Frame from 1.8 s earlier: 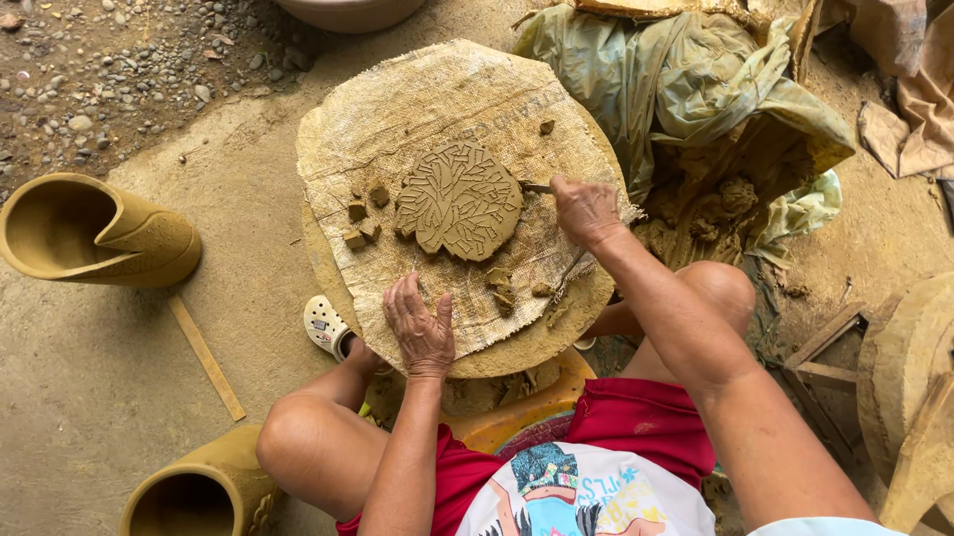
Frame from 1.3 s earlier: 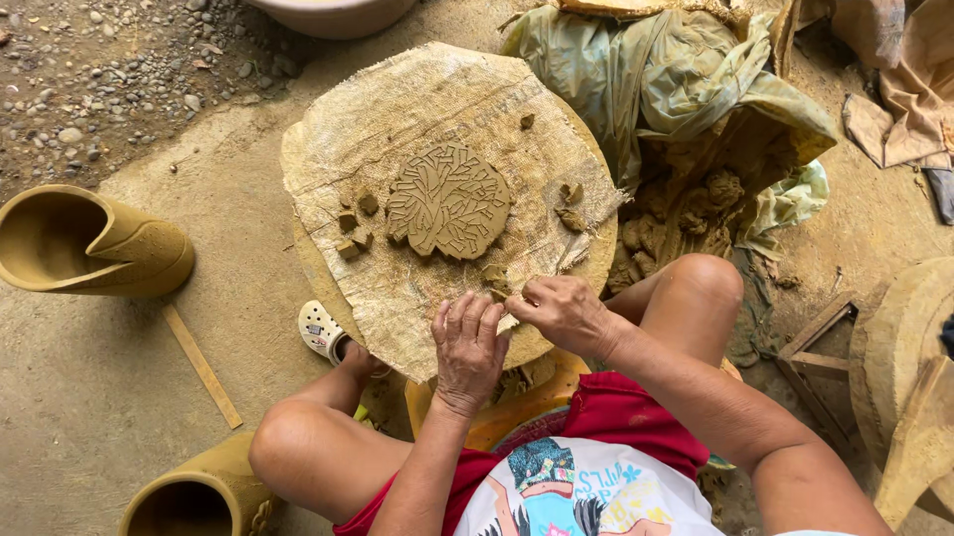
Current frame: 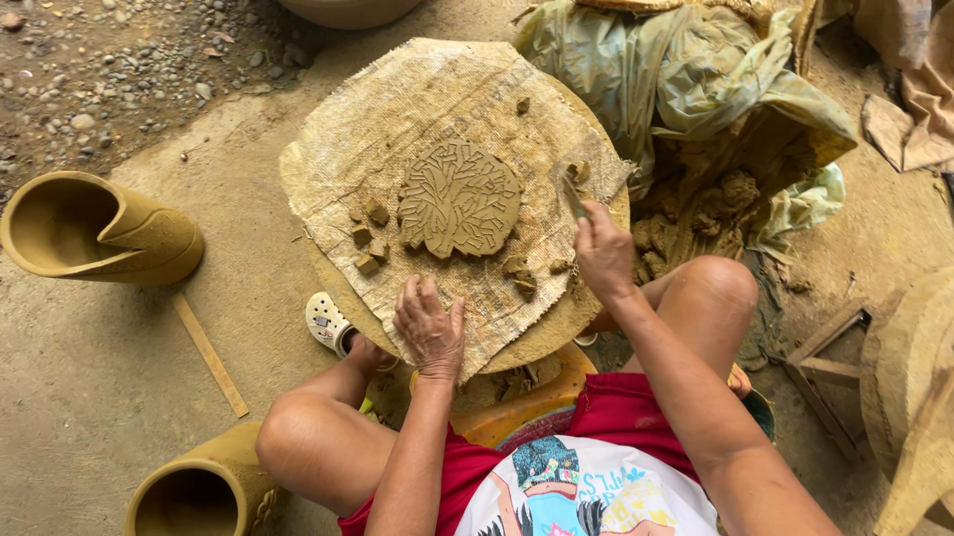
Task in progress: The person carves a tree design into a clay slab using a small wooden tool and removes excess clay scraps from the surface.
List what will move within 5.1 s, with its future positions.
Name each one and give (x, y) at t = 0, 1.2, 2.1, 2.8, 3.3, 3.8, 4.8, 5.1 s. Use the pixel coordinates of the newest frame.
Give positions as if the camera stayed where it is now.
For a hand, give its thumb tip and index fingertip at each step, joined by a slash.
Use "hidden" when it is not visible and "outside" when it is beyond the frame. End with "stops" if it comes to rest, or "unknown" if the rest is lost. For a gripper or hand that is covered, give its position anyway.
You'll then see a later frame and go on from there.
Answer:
carved clay tree slab: (459, 198) (459, 198) (471, 200) (482, 193) (493, 195) (519, 222) stops
woven sack cloth: (455, 198) (455, 198) (477, 197) (481, 192) (485, 197) (494, 196) (579, 257) (579, 257)
round wooden turntable: (462, 216) (462, 216) (480, 222) (487, 220) (492, 223) (526, 254) stops
small carving knife: (574, 199) (526, 334) stops
bunch of clay scraps: (368, 237) (359, 224) (432, 296) (405, 299) hidden hidden (659, 511) (645, 492)
left hand: (454, 298)/(433, 284) (354, 217)/(349, 229) (429, 285)/(430, 282) (412, 291)/(407, 280) (438, 341)/(419, 333) (447, 286)/(434, 278) (653, 525)/(617, 440) outside/(629, 518)
right hand: (584, 218)/(578, 207) (516, 286)/(523, 256) (579, 237)/(580, 218) (560, 221)/(557, 223) (581, 222)/(583, 222) (576, 239)/(581, 237) (599, 404)/(551, 433) (595, 401)/(570, 419)

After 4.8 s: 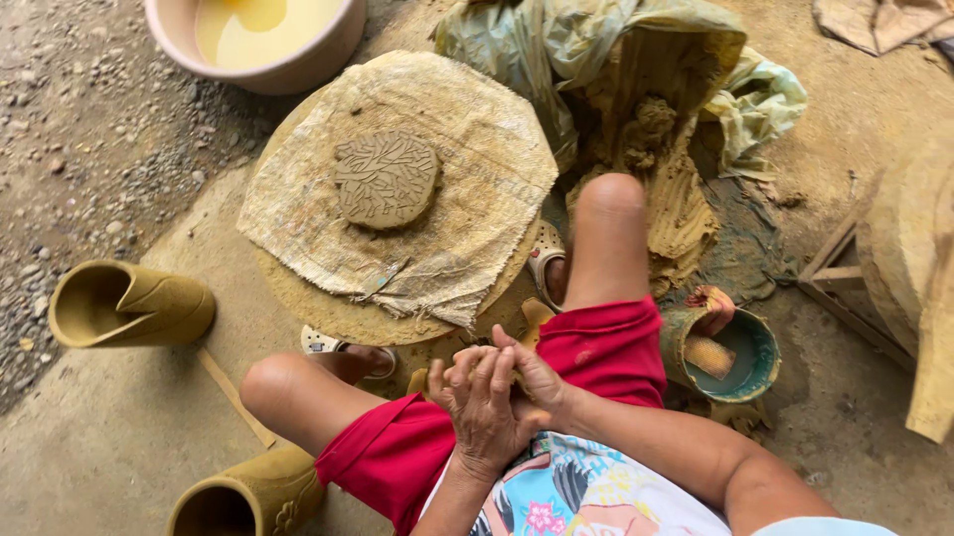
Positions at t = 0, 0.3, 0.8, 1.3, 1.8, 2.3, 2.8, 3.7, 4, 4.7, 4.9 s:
carved clay tree slab: (386, 179) (386, 179) (386, 179) (386, 179) (386, 179) (386, 179) (386, 179) (379, 173) (383, 177) (378, 178) (363, 175)
woven sack cloth: (400, 189) (400, 189) (400, 189) (400, 189) (400, 189) (400, 189) (400, 189) (380, 165) (389, 169) (377, 176) (359, 171)
bunch of clay scraps: (504, 380) (486, 373) (777, 320) (722, 427) hidden hidden hidden hidden hidden hidden hidden
left hand: (552, 418)/(509, 349) (537, 474)/(499, 400) (432, 379)/(400, 353) (453, 361)/(448, 347) (468, 361)/(450, 319) (466, 356)/(462, 341) (388, 276)/(348, 237) (340, 276)/(333, 292) (338, 280)/(331, 281) (354, 267)/(359, 283) (452, 284)/(432, 262)
right hand: (500, 327)/(462, 362) (493, 324)/(473, 344) (837, 289)/(793, 299) (757, 403)/(739, 408) (784, 302)/(803, 293) (558, 214)/(558, 214) (509, 226)/(506, 217) (479, 279)/(488, 276) (482, 270)/(488, 258) (497, 206)/(501, 207) (455, 263)/(450, 259)

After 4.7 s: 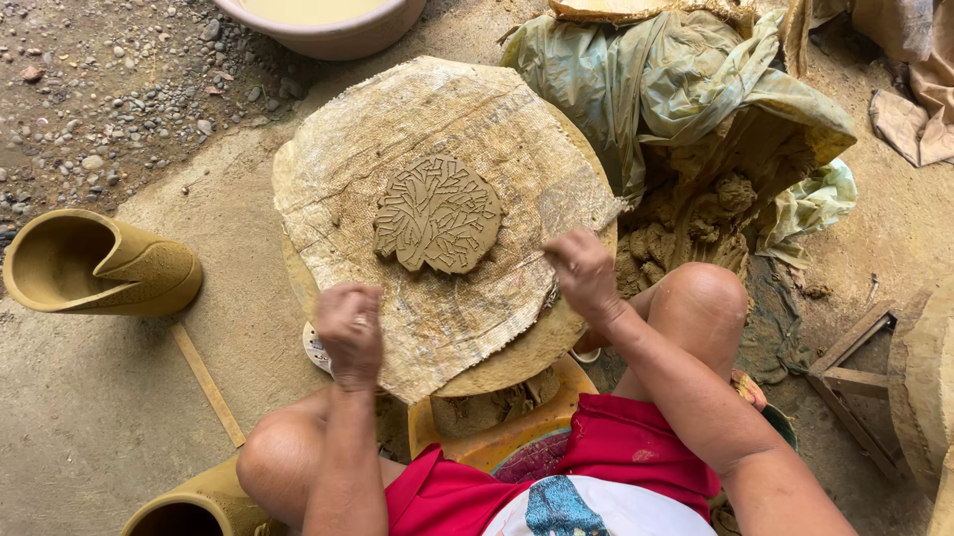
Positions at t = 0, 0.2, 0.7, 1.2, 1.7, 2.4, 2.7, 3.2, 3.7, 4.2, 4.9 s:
woven sack cloth: (443, 220) (433, 222) (422, 225) (415, 222) (424, 224) (426, 230) (426, 230) (429, 232) (430, 233) stops
round wooden turntable: (449, 237) (443, 237) (446, 232) (443, 229) (448, 226) (447, 226) (448, 227) (449, 227) (448, 224) (444, 218) (436, 218)
left hand: (376, 288)/(375, 303) (485, 333)/(465, 303) (469, 317)/(466, 304) (318, 294)/(317, 311) (397, 328)/(345, 264) (350, 292)/(346, 291) (351, 297)/(339, 289) (354, 297)/(343, 299) (371, 308)/(341, 273) (370, 310)/(348, 283) (365, 316)/(333, 285)
right hand: (544, 250)/(548, 253) (491, 309)/(486, 304) (492, 307)/(494, 303) (597, 204)/(593, 214) (602, 214)/(603, 216) (598, 212)/(599, 213) (598, 213)/(599, 213) (600, 211)/(599, 215) (600, 210)/(598, 212) (595, 213)/(592, 205) (584, 215)/(580, 215)

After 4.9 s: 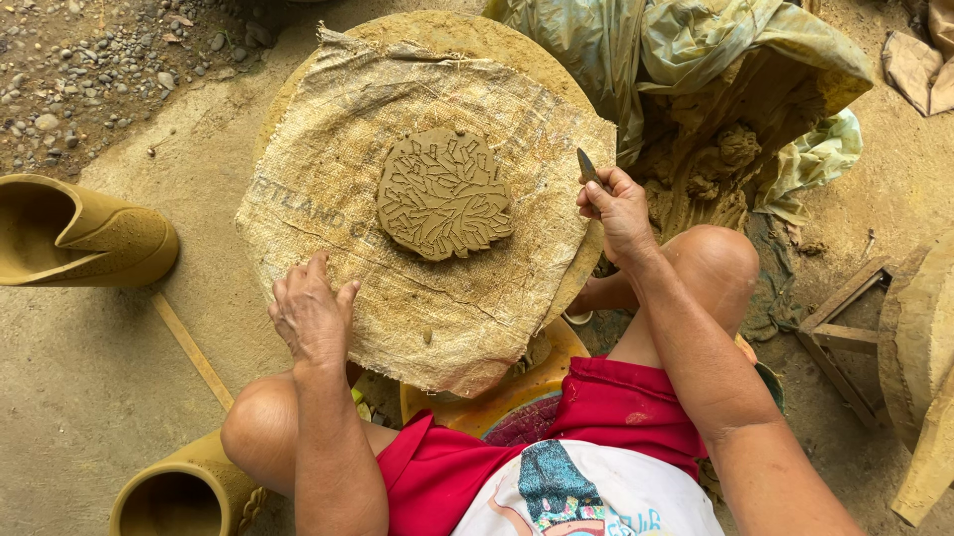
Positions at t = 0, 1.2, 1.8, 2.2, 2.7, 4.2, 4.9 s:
round wooden turntable: (429, 186) (434, 195) (434, 197) (434, 197) (434, 197) (436, 199) (446, 197)
small carving knife: (587, 170) (583, 177) (581, 177) (580, 177) (584, 178) (574, 186) (568, 183)
left hand: (356, 290)/(321, 258) (370, 290)/(330, 256) (373, 295)/(331, 253) (376, 295)/(333, 251) (376, 290)/(320, 234) (355, 293)/(318, 244) (377, 301)/(372, 307)

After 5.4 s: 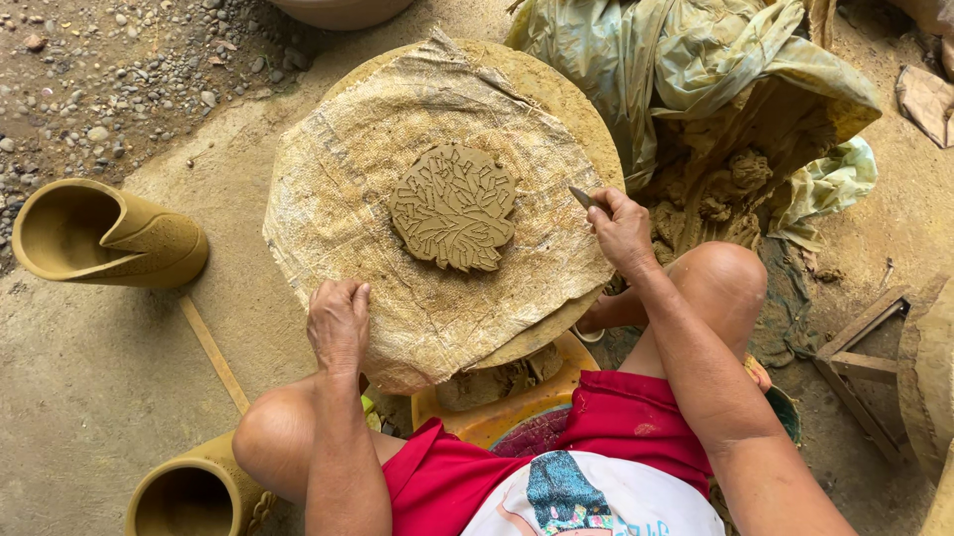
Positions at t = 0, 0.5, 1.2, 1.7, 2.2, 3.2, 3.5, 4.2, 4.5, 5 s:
woven sack cloth: (437, 211) (434, 209) (430, 201) stops
small carving knife: (584, 199) (576, 218) (563, 237) (565, 237) (568, 228) (568, 223) (569, 219) (520, 206) (564, 182) (633, 172)
left hand: (365, 288)/(362, 298) (395, 283)/(356, 254) (491, 278)/(453, 220) (484, 279)/(452, 220) (374, 289)/(311, 255) (389, 307)/(337, 263) (392, 307)/(342, 261) (392, 311)/(340, 258) (372, 282)/(344, 294) (396, 298)/(369, 319)
right hand: (592, 208)/(588, 204) (578, 226)/(581, 225) (557, 248)/(565, 242) (560, 248)/(567, 243) (565, 237)/(572, 236) (565, 233)/(575, 230) (553, 221)/(564, 218) (504, 209)/(511, 199) (556, 194)/(559, 182) (626, 181)/(621, 177)

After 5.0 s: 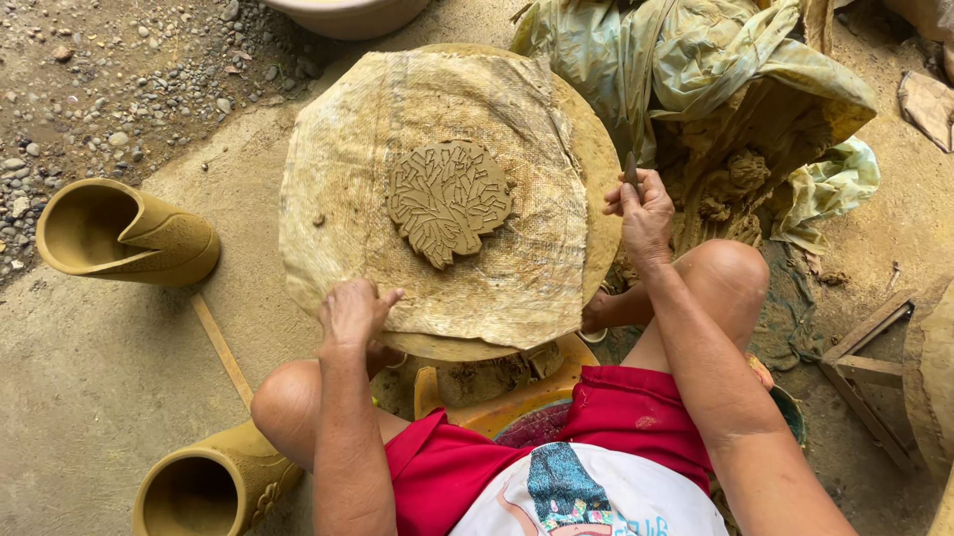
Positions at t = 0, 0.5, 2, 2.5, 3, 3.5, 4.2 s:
woven sack cloth: (434, 197) (440, 207) (450, 215) stops
small carving knife: (630, 173) (604, 176) (511, 253) (508, 252) (504, 248) (510, 255) (509, 240)
left hand: (399, 296)/(373, 316) (438, 314)/(428, 330) (427, 308)/(366, 280) (427, 309)/(367, 282) (426, 310)/(369, 284) (420, 323)/(358, 263) (430, 323)/(360, 265)
right hand: (623, 182)/(618, 177) (602, 186)/(593, 189) (534, 258)/(531, 273) (537, 258)/(530, 270) (530, 257)/(527, 270) (524, 270)/(526, 285) (528, 256)/(527, 269)

